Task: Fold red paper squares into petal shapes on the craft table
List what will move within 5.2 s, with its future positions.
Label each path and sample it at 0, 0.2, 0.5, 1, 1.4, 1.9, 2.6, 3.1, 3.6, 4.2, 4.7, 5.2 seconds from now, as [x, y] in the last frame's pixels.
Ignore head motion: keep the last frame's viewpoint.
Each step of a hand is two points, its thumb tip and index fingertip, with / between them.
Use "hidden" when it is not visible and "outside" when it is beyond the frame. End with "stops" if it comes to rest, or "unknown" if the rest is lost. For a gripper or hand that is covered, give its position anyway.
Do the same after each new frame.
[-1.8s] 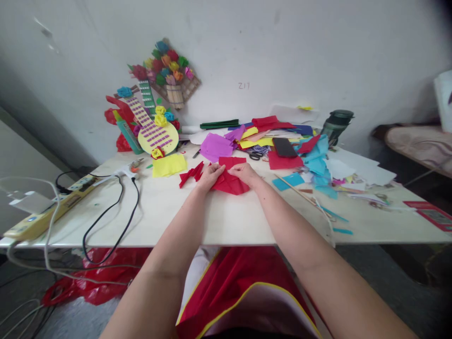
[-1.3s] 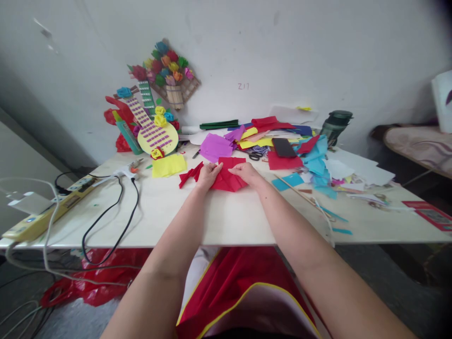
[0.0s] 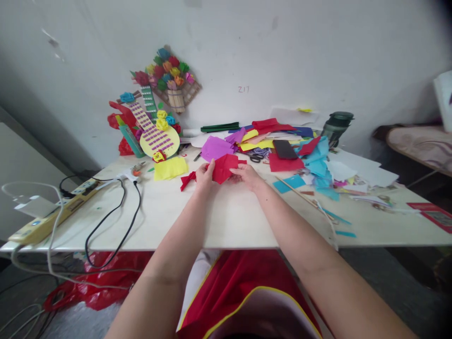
red crepe paper square: [224, 169] [225, 174] [226, 173] [225, 178] stops
left hand: [214, 160]/[213, 168] [218, 164]/[216, 170] [222, 165]/[218, 171] [223, 169]/[219, 172] [222, 170]/[218, 173] [221, 173]/[218, 173] stops

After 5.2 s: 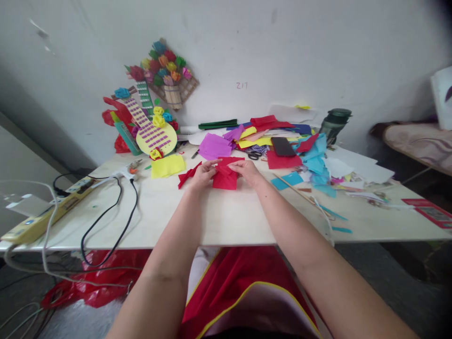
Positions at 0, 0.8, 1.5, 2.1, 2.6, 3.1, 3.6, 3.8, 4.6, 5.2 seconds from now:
right hand: [229, 167]/[227, 166] [228, 167]/[227, 166] [228, 167]/[228, 168] [227, 168]/[231, 174] [227, 168]/[234, 174] [229, 166]/[229, 170] [230, 167]/[229, 166] [229, 169]/[229, 167] [233, 170]/[228, 167] [234, 160]/[232, 169]

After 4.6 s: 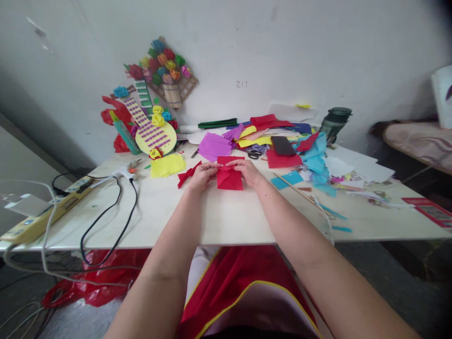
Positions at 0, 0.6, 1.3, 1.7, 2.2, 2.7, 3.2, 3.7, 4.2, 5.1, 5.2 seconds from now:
right hand: [233, 170]/[228, 166] [234, 159]/[231, 169] [229, 163]/[230, 168] [228, 165]/[230, 168] [232, 157]/[233, 167] [226, 166]/[238, 170] [225, 162]/[231, 169] [224, 167]/[229, 170] [220, 180]/[224, 174] [222, 174]/[224, 170] [222, 174]/[224, 170]

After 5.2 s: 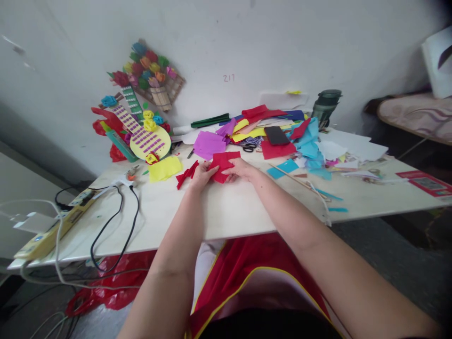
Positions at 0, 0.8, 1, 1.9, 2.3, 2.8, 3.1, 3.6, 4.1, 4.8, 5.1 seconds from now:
right hand: [218, 171]/[221, 166] [223, 164]/[224, 166] [222, 164]/[222, 163] [223, 164]/[222, 161] [224, 164]/[220, 160] [226, 166]/[220, 162] [228, 167]/[221, 164] [224, 162]/[224, 164] [224, 165]/[225, 165] stops

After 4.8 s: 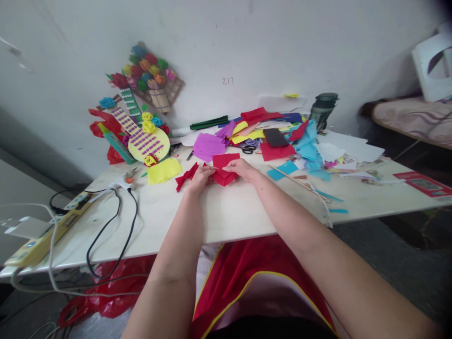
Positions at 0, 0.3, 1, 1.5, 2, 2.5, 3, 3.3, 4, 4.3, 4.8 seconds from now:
red crepe paper square: [224, 176] [224, 177] [224, 178] [223, 179] [222, 177] [221, 176] [224, 176] [222, 168] [223, 177] [220, 172] [219, 166]
right hand: [220, 168]/[227, 171] [220, 168]/[226, 171] [220, 169]/[227, 171] [221, 171]/[224, 172] [220, 169]/[226, 172] [219, 168]/[225, 170] [222, 165]/[225, 163] [224, 159]/[224, 164] [221, 168]/[223, 167] stops

